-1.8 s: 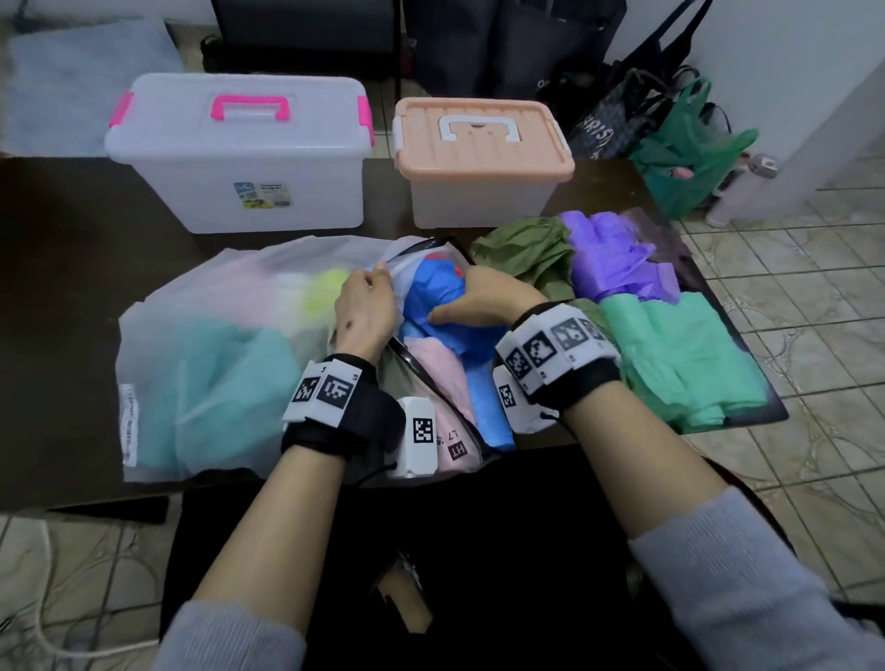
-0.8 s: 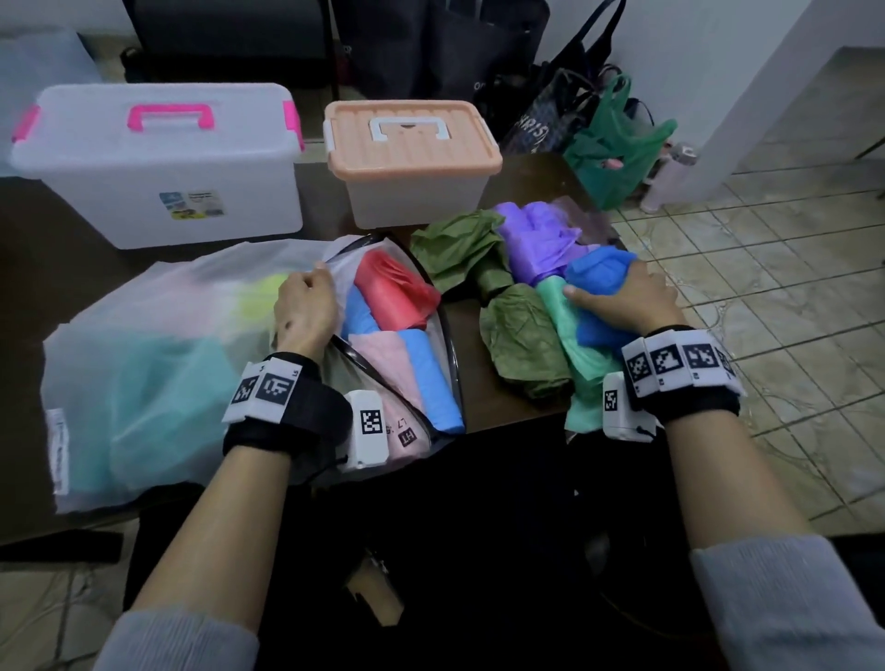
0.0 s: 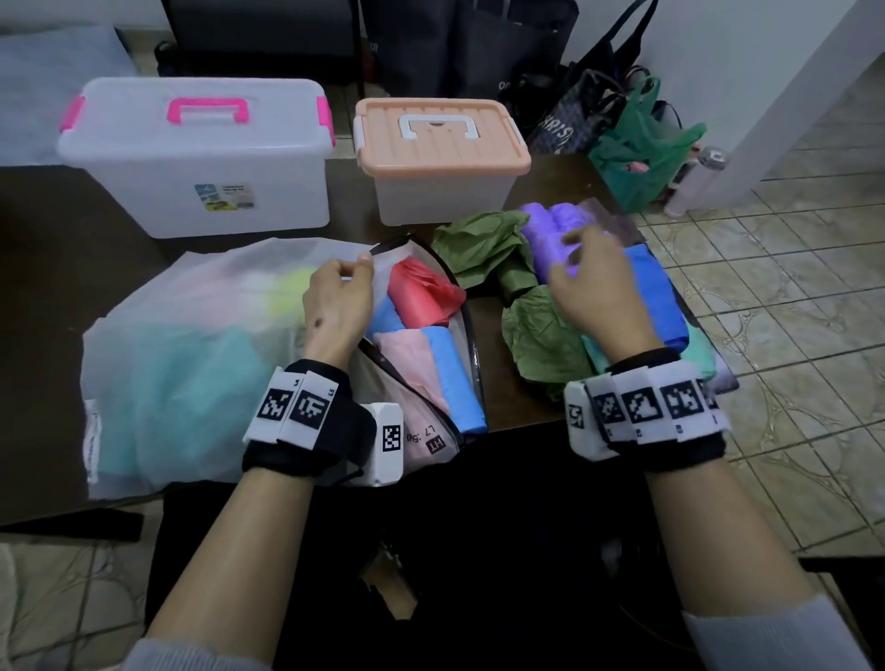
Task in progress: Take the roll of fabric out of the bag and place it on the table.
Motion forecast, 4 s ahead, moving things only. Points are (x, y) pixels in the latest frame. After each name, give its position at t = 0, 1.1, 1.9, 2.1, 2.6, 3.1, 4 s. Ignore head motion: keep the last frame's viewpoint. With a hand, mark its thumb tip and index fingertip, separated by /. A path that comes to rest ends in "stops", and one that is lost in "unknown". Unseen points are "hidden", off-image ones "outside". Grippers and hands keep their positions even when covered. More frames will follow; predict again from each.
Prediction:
light blue roll: (455, 376) (490, 309) (480, 324) stops
crumpled pale pink roll: (412, 371) (412, 371) (412, 371) (412, 371) (403, 380) (414, 362) (473, 181)
left hand: (358, 246)/(362, 266) (342, 265)/(355, 282) (304, 256)/(320, 279) (305, 254)/(322, 279) (311, 258)/(327, 287) stops
right hand: (559, 261)/(567, 239) (521, 290)/(551, 277) (507, 327)/(524, 286) (479, 366)/(497, 338) (404, 345)/(435, 343) (424, 337)/(442, 339) (475, 208)/(514, 171)

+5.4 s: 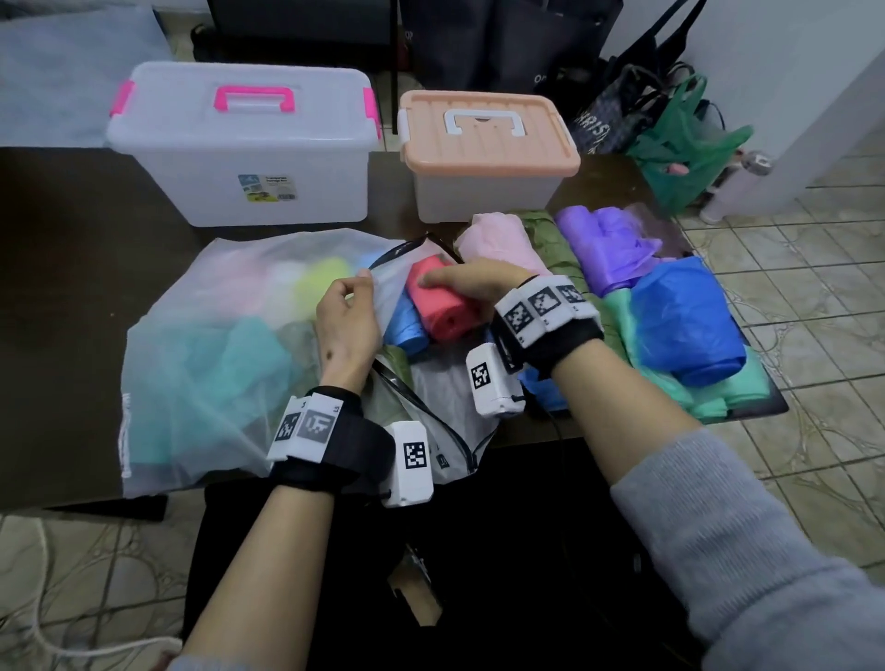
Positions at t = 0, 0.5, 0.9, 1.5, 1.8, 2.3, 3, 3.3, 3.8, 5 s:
red roll: (442, 300) (570, 198) (542, 238) (535, 249) stops
light blue roll: (405, 324) (405, 324) (405, 324) (405, 324) (387, 300) (410, 292) (621, 284) (599, 310) (584, 320) (585, 326)
olive green roll: (397, 367) (397, 367) (397, 367) (397, 367) (397, 367) (397, 367) (397, 367) (397, 367) (397, 367) (467, 283)
white mesh zipper bag: (288, 353) (292, 350) (293, 353) (278, 347) (268, 349) (268, 349) (318, 352) (317, 352) (316, 365) (310, 356)
left hand: (361, 263)/(372, 287) (359, 263)/(373, 288) (360, 265)/(372, 298) (316, 228)/(334, 257) (304, 239)/(316, 268) (307, 242)/(319, 269) (306, 242)/(320, 271) (311, 242)/(326, 275) (308, 253)/(336, 277) (290, 267)/(319, 289)
right hand: (414, 281)/(440, 292) (548, 188)/(570, 206) (534, 232)/(560, 226) (412, 284)/(425, 301) (378, 310)/(403, 318) (398, 301)/(418, 304) (600, 298)/(620, 293) (565, 313)/(630, 298) (564, 304)/(632, 274) (471, 267)/(451, 260)

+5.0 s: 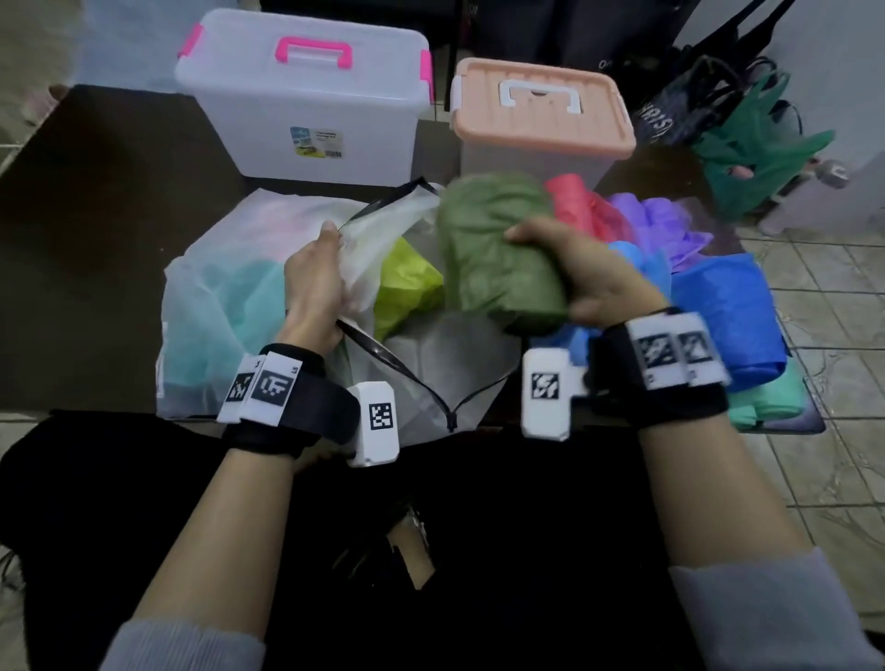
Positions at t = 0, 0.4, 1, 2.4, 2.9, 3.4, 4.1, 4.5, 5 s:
olive green roll: (501, 252) (628, 184) (603, 190) (612, 203) stops
teal roll: (232, 311) (232, 311) (232, 311) (232, 311) (232, 311) (232, 311) (438, 326) (511, 235) (695, 202)
white mesh zipper bag: (339, 307) (344, 304) (346, 305) (380, 308) (442, 199) (333, 289) (280, 279) (284, 280) (298, 286)
left hand: (329, 218)/(354, 242) (335, 215)/(359, 239) (338, 216)/(362, 242) (252, 186)/(269, 208) outside/(376, 3) (131, 189)/(128, 202) (386, 258)/(377, 274) (354, 275)/(351, 273) (409, 245)/(387, 251)
right hand: (506, 235)/(487, 227) (611, 188)/(643, 168) (583, 190)/(623, 189) (550, 272)/(577, 218) (553, 265)/(578, 220) (590, 232)/(607, 212) (452, 361)/(449, 301) (511, 268)/(509, 237) (639, 228)/(696, 203)

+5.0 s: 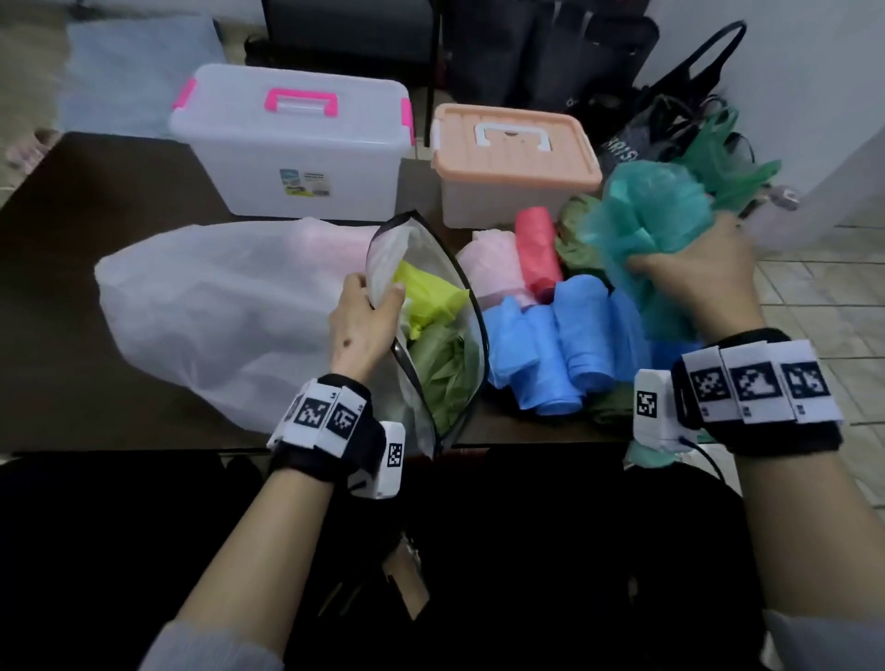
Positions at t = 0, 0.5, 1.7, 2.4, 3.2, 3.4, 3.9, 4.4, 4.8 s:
teal roll: (650, 235) (488, 315) (463, 334) stops
olive green roll: (441, 369) (441, 369) (402, 367) (408, 351) (520, 325) (516, 312) (520, 315) stops
yellow-green roll: (429, 296) (429, 296) (429, 296) (429, 296) (429, 296) (429, 296) (429, 296) (364, 273) (488, 214)
white mesh zipper bag: (290, 318) (281, 314) (263, 320) (264, 319) (265, 321) (263, 321) (262, 304) (260, 296) (268, 298)
left hand: (396, 277)/(375, 283) (390, 308)/(353, 288) (318, 298)/(325, 328) (318, 298)/(336, 318) (324, 289)/(340, 315) (321, 290)/(341, 304) (292, 245)/(302, 266) (299, 246)/(311, 267) (315, 254)/(318, 272)
right hand: (607, 256)/(657, 232) (507, 343)/(517, 285) (394, 329)/(436, 359) (380, 346)/(432, 335) (517, 311)/(548, 265) (485, 324)/(525, 277) (421, 245)/(407, 249) (370, 288)/(389, 267) (477, 198)/(496, 211)

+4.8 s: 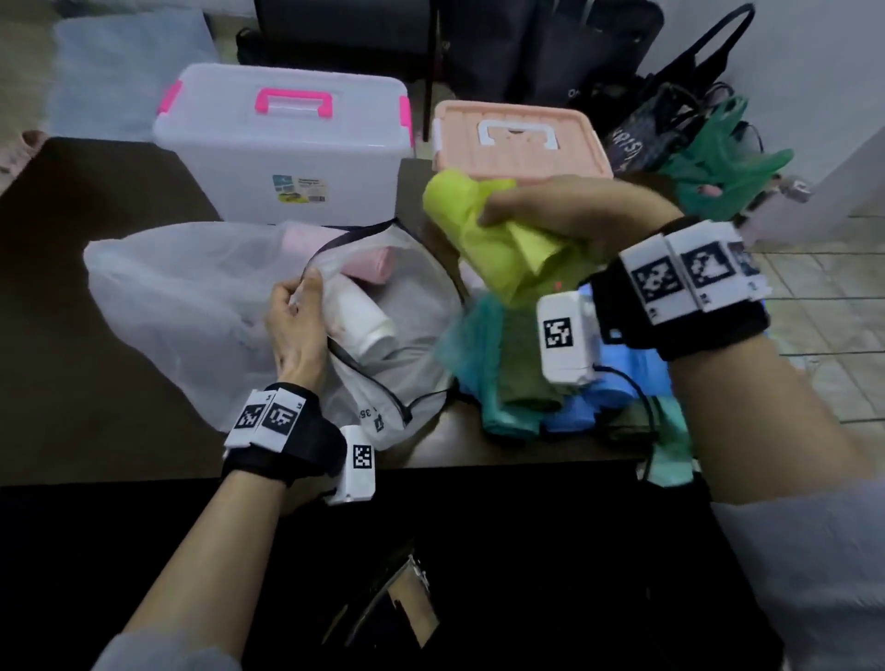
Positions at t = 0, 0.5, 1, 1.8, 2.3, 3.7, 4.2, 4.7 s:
yellow-green roll: (501, 238) (653, 235) (643, 247) (662, 247) stops
white roll: (358, 318) (358, 318) (358, 318) (352, 310) (492, 242) (642, 334) stops
smooth pink roll: (339, 253) (339, 253) (339, 253) (339, 253) (339, 253) (339, 253) (325, 246) (334, 276)
white mesh zipper bag: (263, 315) (281, 315) (272, 317) (260, 315) (265, 315) (262, 308) (268, 315) (269, 308)
left hand: (311, 268)/(315, 286) (332, 275)/(331, 295) (318, 257)/(320, 282) (294, 257)/(300, 279) (296, 262)/(302, 279) (287, 238)/(293, 250) (279, 276)/(295, 294) (282, 280)/(293, 292)
right hand: (484, 209)/(504, 221) (638, 240)/(649, 242) (613, 220)/(650, 238) (346, 339)/(373, 316) (478, 271)/(488, 263) (548, 229)/(551, 212) (345, 284)/(360, 244) (320, 306)/(349, 307)

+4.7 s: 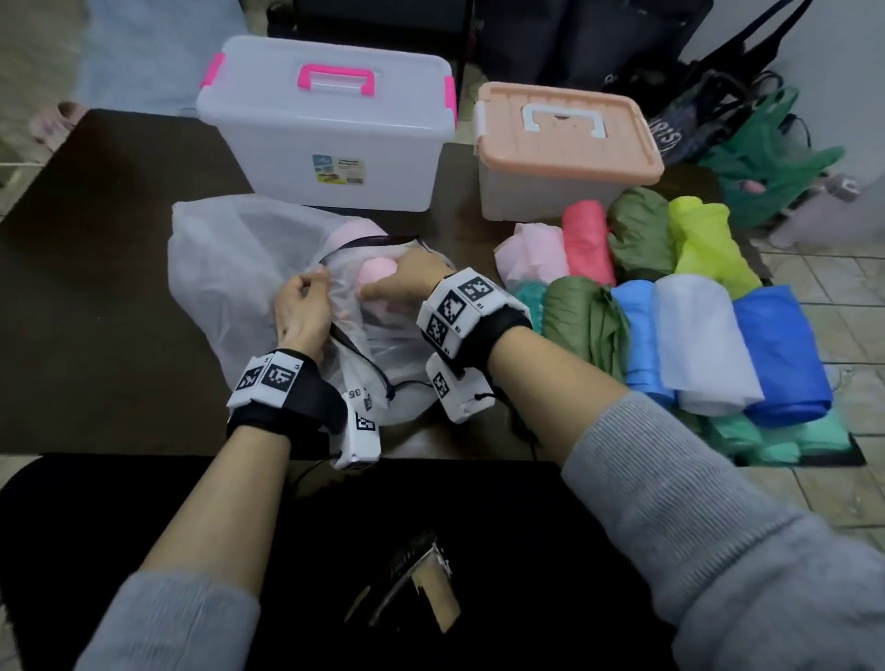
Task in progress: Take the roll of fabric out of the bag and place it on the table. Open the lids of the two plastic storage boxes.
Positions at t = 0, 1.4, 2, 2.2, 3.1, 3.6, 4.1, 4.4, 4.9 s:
smooth pink roll: (369, 260) (671, 217) (643, 204) (625, 221) stops
white mesh zipper bag: (304, 291) (313, 293) (312, 295) (304, 299) (207, 269) (225, 306) (238, 322) (231, 310) (135, 281)
left hand: (319, 262)/(327, 275) (316, 268)/(319, 280) (336, 262)/(321, 291) (397, 303)/(290, 272) (132, 319)/(155, 323) (77, 318)/(89, 338) (287, 318)/(243, 287) (275, 316)/(219, 274) (264, 298)/(215, 261)
right hand: (356, 290)/(384, 293) (663, 221)/(699, 230) (625, 224)/(665, 170) (558, 228)/(578, 178) (351, 329)/(387, 249) (354, 295)/(396, 272) (292, 312)/(298, 277) (298, 212)/(303, 187) (334, 145)/(312, 91)

